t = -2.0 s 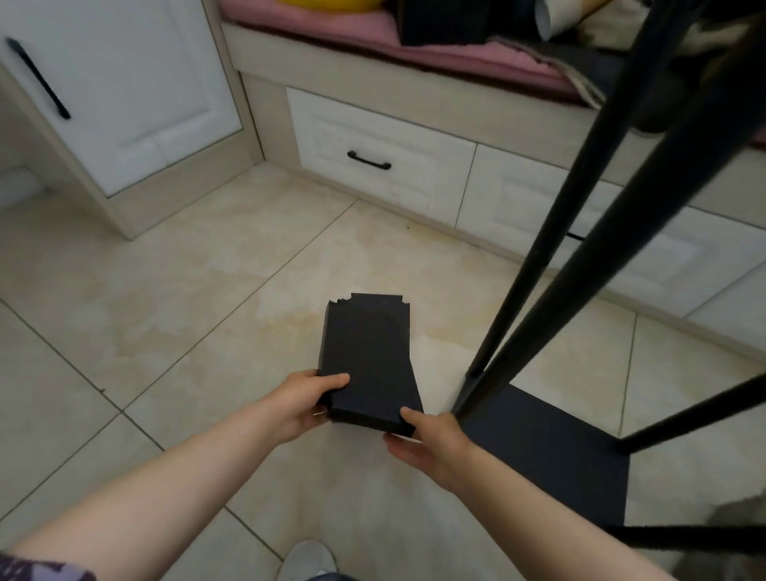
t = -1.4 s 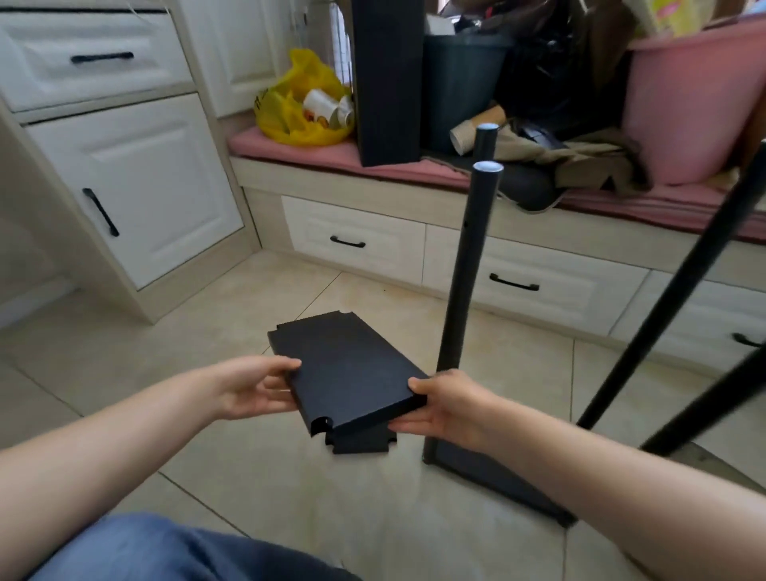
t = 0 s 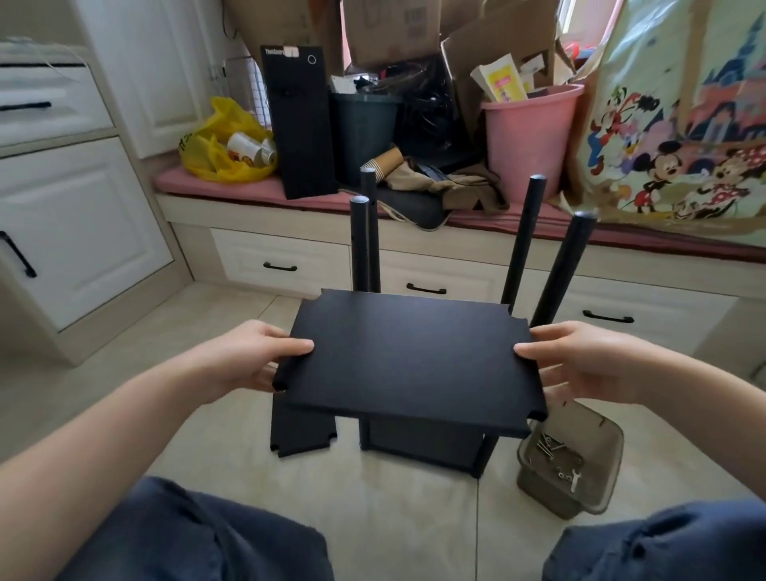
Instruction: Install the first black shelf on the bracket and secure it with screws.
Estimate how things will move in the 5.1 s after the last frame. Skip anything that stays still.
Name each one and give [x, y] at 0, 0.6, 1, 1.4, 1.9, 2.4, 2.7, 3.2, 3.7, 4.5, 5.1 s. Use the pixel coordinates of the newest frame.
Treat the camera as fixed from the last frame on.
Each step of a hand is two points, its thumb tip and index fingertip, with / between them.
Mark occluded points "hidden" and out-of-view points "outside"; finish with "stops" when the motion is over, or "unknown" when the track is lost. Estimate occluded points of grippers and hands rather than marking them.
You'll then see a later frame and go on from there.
black shelf panel with notched corners: [410, 358] [466, 185] [465, 186] [451, 185] [461, 186] [464, 186] [471, 185] [466, 183] [463, 186] [460, 200] [461, 200]
left hand: [313, 346]/[313, 357] [350, 161]/[338, 170] [356, 158]/[351, 165] [362, 162]/[361, 169] [369, 170]/[371, 180] [370, 170]/[374, 184] [373, 168]/[379, 187] [372, 169]/[369, 183] [369, 169]/[370, 187] [368, 189]/[374, 196] [368, 189]/[374, 196]
right hand: [513, 353]/[503, 351] [585, 182]/[586, 196] [572, 180]/[588, 191] [539, 186]/[539, 199] [548, 179]/[546, 189] [547, 176]/[545, 185] [552, 171]/[547, 184] [548, 169]/[547, 181] [549, 171]/[545, 185] [549, 188]/[539, 198] [558, 195]/[545, 204]

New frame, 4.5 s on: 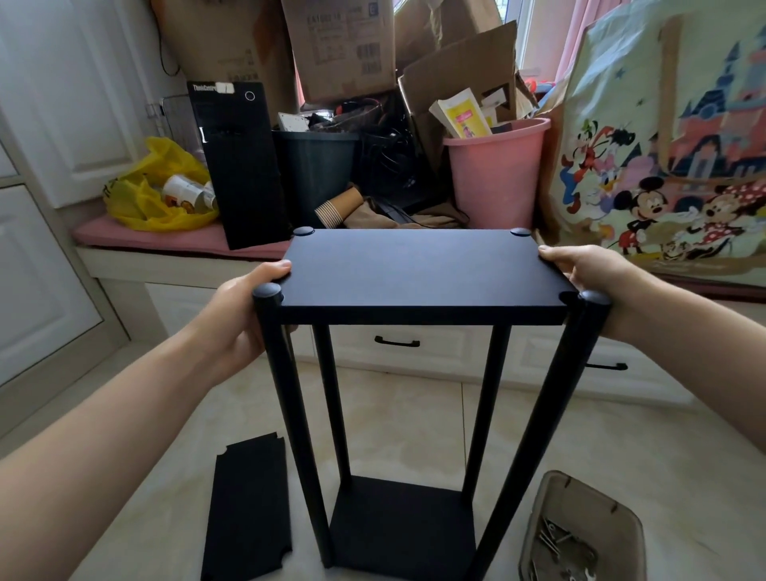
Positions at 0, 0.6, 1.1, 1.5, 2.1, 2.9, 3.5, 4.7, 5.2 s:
black shelf panel with notched corners: [419, 271] [420, 273] [417, 293] [416, 294] [421, 297] [418, 310] [417, 311] [411, 378] [410, 378]
left hand: [292, 263]/[304, 270] [291, 264]/[303, 270] [294, 281]/[301, 286] [296, 285]/[298, 293] [297, 290]/[297, 294] [306, 298]/[307, 300] [304, 292]/[310, 305] [315, 359]/[328, 372] [316, 359]/[327, 368]
right hand: [532, 250]/[520, 261] [546, 264]/[530, 274] [540, 298]/[535, 303] [541, 300]/[536, 305] [566, 264]/[539, 284] [559, 327]/[562, 338] [553, 321]/[556, 322] [532, 396]/[533, 404] [532, 393]/[532, 401]

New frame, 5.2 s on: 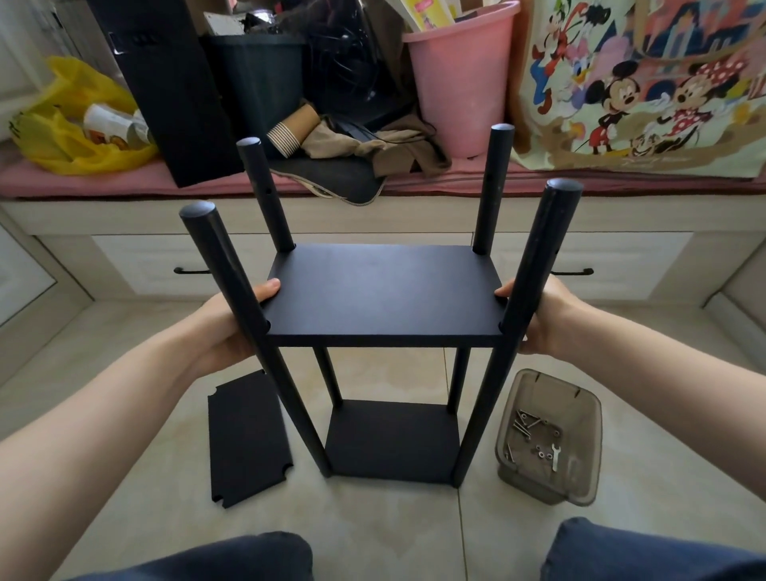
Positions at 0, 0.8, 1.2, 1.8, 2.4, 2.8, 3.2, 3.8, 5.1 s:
black shelf panel with notched corners: [383, 291] [387, 333] [386, 339] [386, 341] [389, 342] [389, 342] [385, 342] [376, 330] [366, 333]
black four-pole rack frame with base: [393, 436] [393, 436] [393, 436] [393, 436] [393, 436] [393, 436] [375, 439] [417, 460] [397, 447]
left hand: [283, 283]/[298, 292] [299, 329]/[305, 345] [301, 333]/[306, 350] [296, 334]/[308, 347] [411, 420]/[403, 420] [487, 415]/[456, 345] [511, 397]/[470, 355] [476, 404]/[458, 356] [412, 430]/[419, 375]
right hand: [502, 293]/[502, 299] [489, 339]/[494, 345] [491, 348]/[489, 353] [497, 347]/[484, 352] [505, 341]/[485, 351] [496, 343]/[481, 357] [488, 348]/[478, 360] [467, 362]/[453, 372] [457, 344]/[457, 317]

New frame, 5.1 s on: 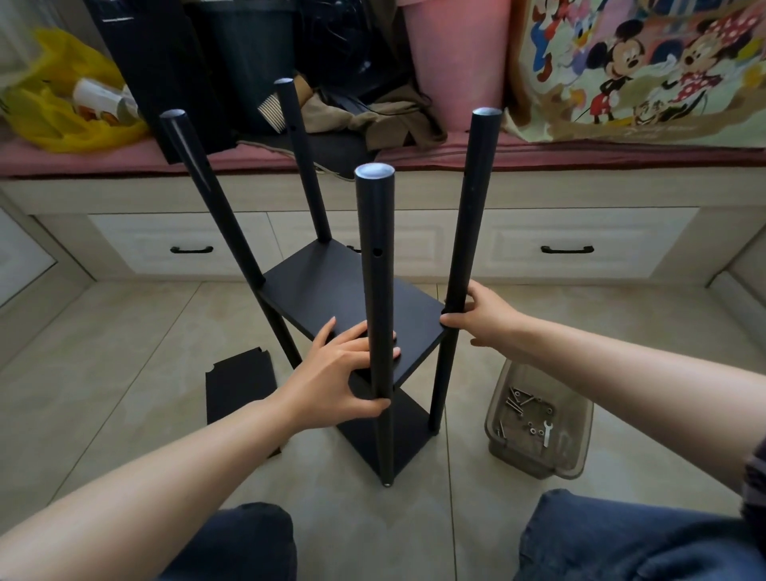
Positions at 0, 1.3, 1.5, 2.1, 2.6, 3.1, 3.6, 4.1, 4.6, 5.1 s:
black shelf panel with notched corners: [349, 305] [370, 289] [370, 289] [363, 290] [355, 289] [357, 288] [356, 289] [348, 291] [335, 297] [334, 299]
black four-pole rack frame with base: [383, 419] [371, 400] [372, 402] [365, 401] [354, 400] [350, 403] [380, 404] [378, 407] [364, 392] [371, 383]
left hand: [392, 400]/[402, 347] [362, 340]/[353, 327] [361, 343]/[351, 333] [356, 345]/[346, 334] [346, 343]/[334, 340] [324, 336]/[285, 357] [389, 343]/[386, 346] [385, 353]/[390, 346] [354, 361]/[371, 359] [354, 363]/[371, 365]
right hand: [442, 317]/[443, 290] [417, 319]/[426, 320] [420, 335]/[424, 317] [415, 335]/[412, 298] [396, 340]/[404, 305] [388, 347]/[390, 344] [388, 348]/[396, 338] [384, 336]/[384, 326] [381, 339]/[369, 328] [401, 238]/[418, 236]

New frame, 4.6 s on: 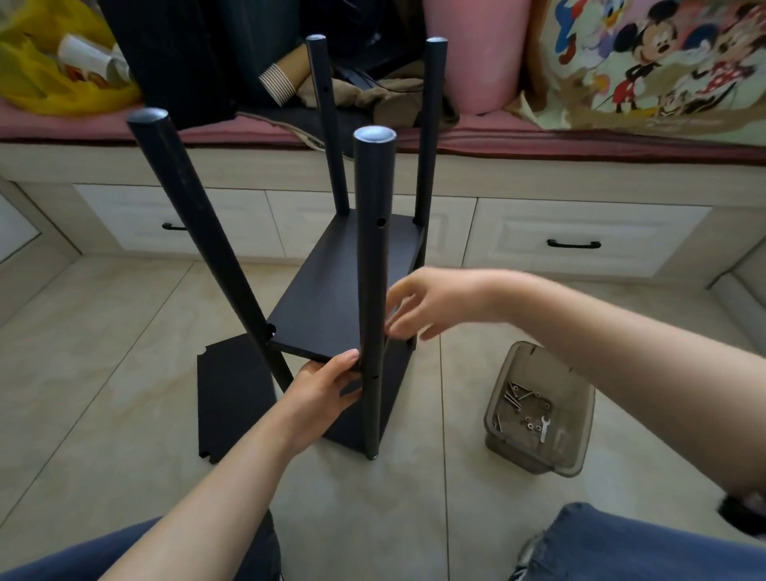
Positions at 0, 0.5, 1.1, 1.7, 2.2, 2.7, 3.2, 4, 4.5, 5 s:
black shelf panel with notched corners: [341, 284] [337, 286] [345, 287] [351, 284] [348, 286] [347, 287] [349, 284] [368, 288] stops
black four-pole rack frame with base: [373, 389] [375, 384] [384, 383] [391, 382] [389, 383] [389, 381] [394, 380] [407, 390] [406, 392] [407, 386]
translucent brown plastic hardware box: [540, 409] [540, 409] [540, 409] [540, 409] [540, 409] [540, 409] [540, 409] [540, 412] [480, 451] [469, 465]
left hand: [358, 353]/[375, 351] [358, 355]/[375, 356] [364, 353]/[381, 358] [374, 356]/[391, 360] [370, 355]/[386, 360] [370, 355]/[383, 358] [375, 358]/[390, 359] [399, 357]/[398, 346] stops
right hand: [389, 331]/[376, 318] [410, 224]/[427, 222] [417, 232]/[411, 223] [421, 234]/[412, 217] [420, 234]/[408, 228] [420, 234]/[409, 228] [430, 246]/[422, 250] [490, 439]/[504, 446] [450, 500]/[440, 493] [445, 499]/[454, 507]

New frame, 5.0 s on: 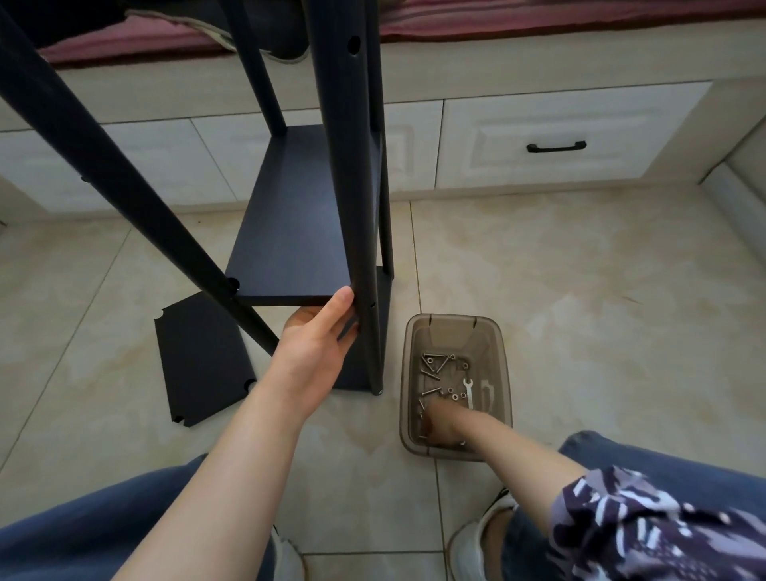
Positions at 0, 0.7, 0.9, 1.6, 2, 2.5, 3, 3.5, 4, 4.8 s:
black shelf panel with notched corners: [302, 213] [302, 214] [301, 213] [294, 215] [295, 215] [287, 220] [290, 219] [290, 220] [291, 221] [297, 222]
black four-pole rack frame with base: [366, 323] [365, 323] [365, 325] [360, 328] [361, 314] [354, 319] [357, 317] [357, 315] [362, 308] [364, 307]
long silver screw: hidden hidden hidden [425, 389] [381, 322] [365, 323] [375, 322] [370, 321] [372, 327] [374, 318]
right hand: [430, 430]/[439, 436] [440, 428]/[437, 421] [433, 431]/[437, 425] [423, 401]/[424, 408] [392, 330]/[386, 328] [372, 334]/[373, 330] [384, 330]/[382, 328] [377, 328]/[375, 328] [370, 341]/[373, 322] [374, 322]/[378, 318]

